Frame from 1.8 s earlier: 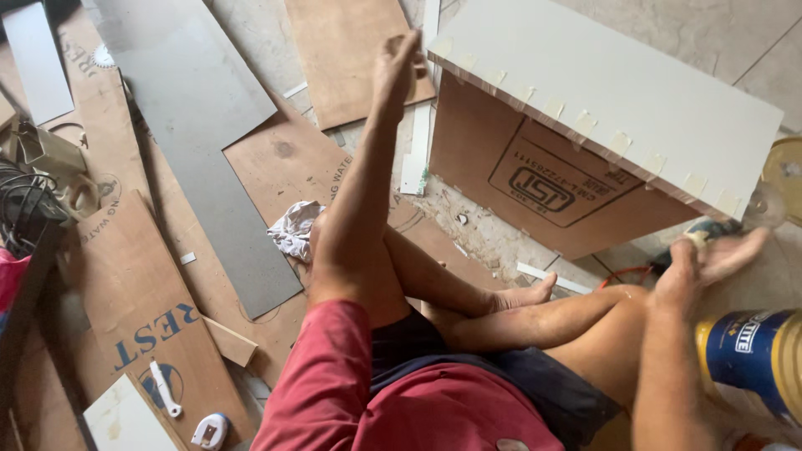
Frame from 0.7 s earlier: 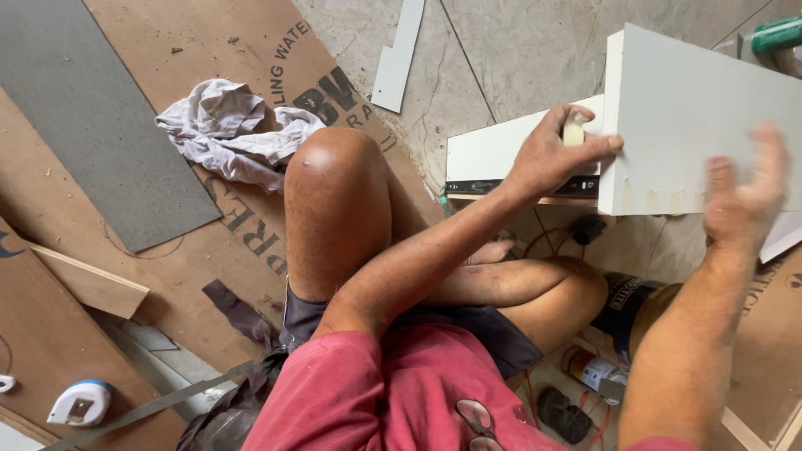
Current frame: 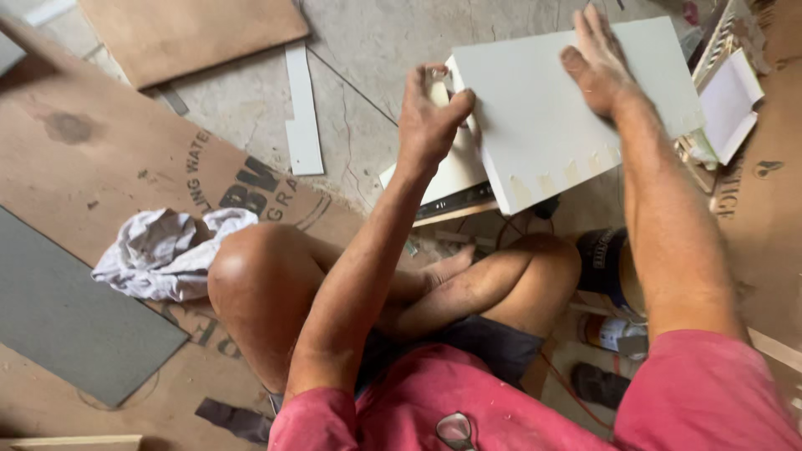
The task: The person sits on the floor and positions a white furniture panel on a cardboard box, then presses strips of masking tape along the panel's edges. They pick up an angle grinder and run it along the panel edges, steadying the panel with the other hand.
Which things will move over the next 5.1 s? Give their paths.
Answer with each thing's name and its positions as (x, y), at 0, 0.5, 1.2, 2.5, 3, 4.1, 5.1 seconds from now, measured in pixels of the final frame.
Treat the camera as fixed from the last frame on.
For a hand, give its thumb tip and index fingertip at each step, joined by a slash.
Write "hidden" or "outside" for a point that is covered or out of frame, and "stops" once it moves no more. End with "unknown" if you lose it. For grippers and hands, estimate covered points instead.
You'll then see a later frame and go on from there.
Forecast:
white drawer with laminated front panel: (551, 119) (555, 114) (561, 125) (511, 91) (540, 146) (534, 90) (534, 90)
roll of masking tape: (437, 94) (434, 77) (431, 109) (497, 176) hidden (396, 226) (396, 226)
angle grinder with orange disc: hidden hidden hidden hidden hidden (538, 192) (598, 281)
left hand: (466, 96)/(442, 71) (451, 96)/(432, 53) (449, 117)/(422, 80) (538, 182)/(518, 159) (408, 175)/(393, 155) (391, 287)/(382, 277) (629, 368)/(619, 278)
right hand: (568, 53)/(585, 12) (579, 33)/(566, 33) (591, 159)/(604, 137) outside (471, 220)/(499, 150) (510, 192)/(540, 195) (574, 383)/(558, 290)

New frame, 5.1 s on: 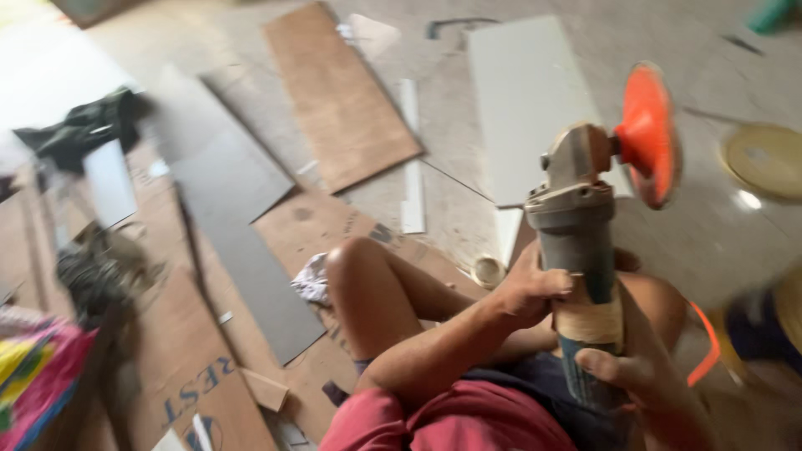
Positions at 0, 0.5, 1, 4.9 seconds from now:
angle grinder with orange disc: (585, 244) (364, 208) (373, 220) (435, 209)
left hand: (566, 283)/(600, 237) (328, 252)/(363, 202) (339, 210)/(375, 179) (460, 235)/(431, 221)
right hand: (586, 351)/(576, 272) (397, 301)/(403, 249) (429, 271)/(393, 271) unknown

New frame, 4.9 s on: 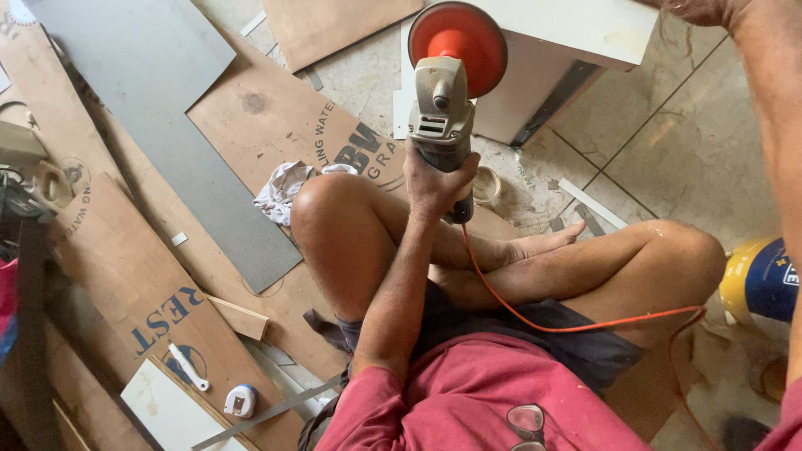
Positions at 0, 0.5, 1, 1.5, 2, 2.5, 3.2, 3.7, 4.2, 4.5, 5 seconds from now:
white drawer with laminated front panel: hidden hidden (581, 16) (566, 35) (542, 25) (547, 34) (519, 39) (562, 34) (533, 15) (552, 4) (537, 6)
angle grinder with orange disc: (445, 113) (496, 119) (511, 108) (465, 106) (566, 141) (391, 104) (401, 105) (463, 103) (554, 133) (487, 114) (549, 123)
left hand: (476, 156)/(437, 129) (508, 175)/(467, 130) (518, 170)/(475, 117) (488, 163)/(448, 126) (547, 188)/(518, 134) (434, 144)/(388, 122) (442, 150)/(398, 128) (489, 158)/(447, 121) (543, 186)/(512, 129) (507, 172)/(460, 124) (539, 180)/(508, 122)

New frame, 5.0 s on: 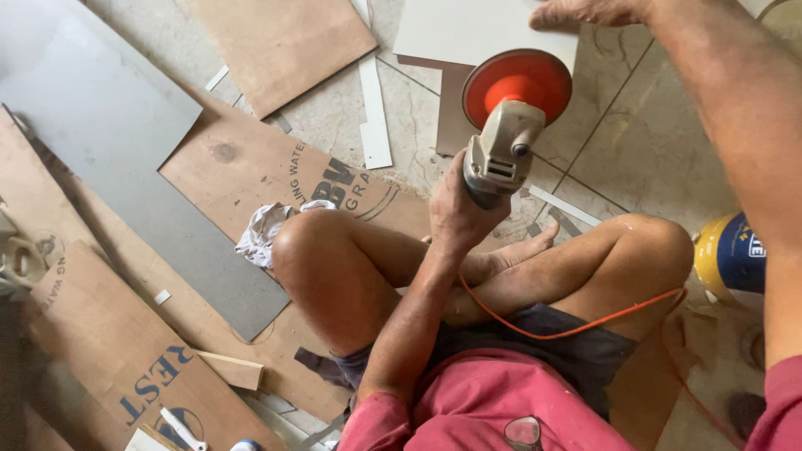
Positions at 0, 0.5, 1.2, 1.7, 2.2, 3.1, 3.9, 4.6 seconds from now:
white drawer with laminated front panel: (476, 38) (486, 39) (503, 42) (498, 39) (473, 38) (466, 29) (483, 42) (488, 45)
angle grinder with orange disc: (505, 140) (338, 151) (412, 134) (444, 139) (464, 144) (467, 137) (358, 146) (375, 146)
left hand: (505, 194)/(466, 144) (388, 180)/(341, 166) (441, 180)/(395, 151) (467, 190)/(420, 149) (480, 200)/(432, 155) (482, 191)/(437, 149) (401, 178)/(361, 160) (412, 181)/(374, 164)

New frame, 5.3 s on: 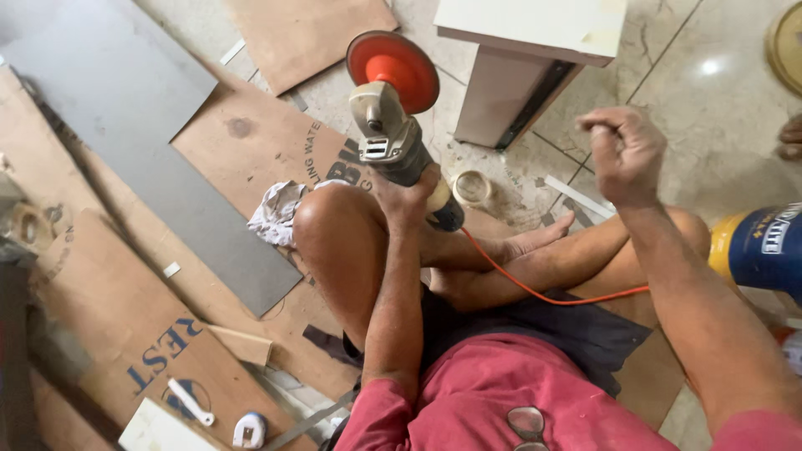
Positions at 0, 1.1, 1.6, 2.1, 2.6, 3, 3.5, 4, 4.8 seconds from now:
white drawer with laminated front panel: (520, 50) (529, 35) (525, 35) (532, 21) (533, 19) (530, 18) (498, 17) (505, 16) (526, 17)
angle grinder with orange disc: (392, 135) (401, 137) (399, 135) (399, 133) (403, 134) (447, 129) (513, 129) (465, 131) (465, 133)
left hand: (433, 170)/(407, 149) (437, 166)/(406, 148) (438, 167)/(405, 148) (440, 165)/(404, 146) (442, 167)/(408, 148) (473, 177)/(432, 147) (519, 179)/(479, 131) (490, 177)/(452, 145) (485, 176)/(444, 140)
right hand: (592, 129)/(582, 127) (594, 61)/(594, 40) (566, 52)/(562, 39) (613, 55)/(594, 39) (603, 52)/(584, 51) (624, 10)/(612, 4) (593, 25)/(589, 10) (593, 25)/(590, 2) (605, 28)/(604, 11)

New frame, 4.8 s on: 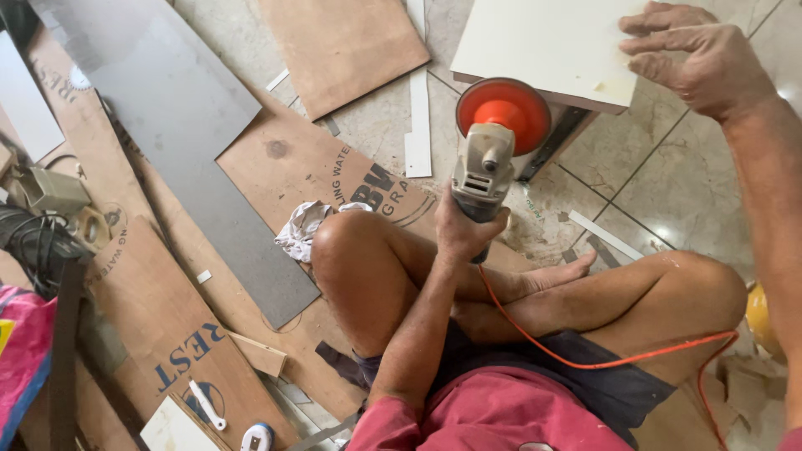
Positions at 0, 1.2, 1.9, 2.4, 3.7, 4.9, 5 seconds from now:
white drawer with laminated front panel: (551, 56) (565, 43) (562, 28) (627, 43) hidden (614, 94) (615, 99)
angle grinder with orange disc: (486, 165) (513, 165) (420, 164) (422, 165) (485, 185) (457, 165) (449, 142)
left hand: (504, 209)/(466, 171) (520, 213)/(477, 168) (457, 196)/(421, 175) (459, 197)/(425, 176) (506, 232)/(480, 198) (485, 208)/(453, 177) (480, 186)/(447, 157)
right hand: (631, 69)/(630, 53) (639, 64)/(641, 50) (525, 87)/(534, 51) (641, 116)/(636, 94) unknown

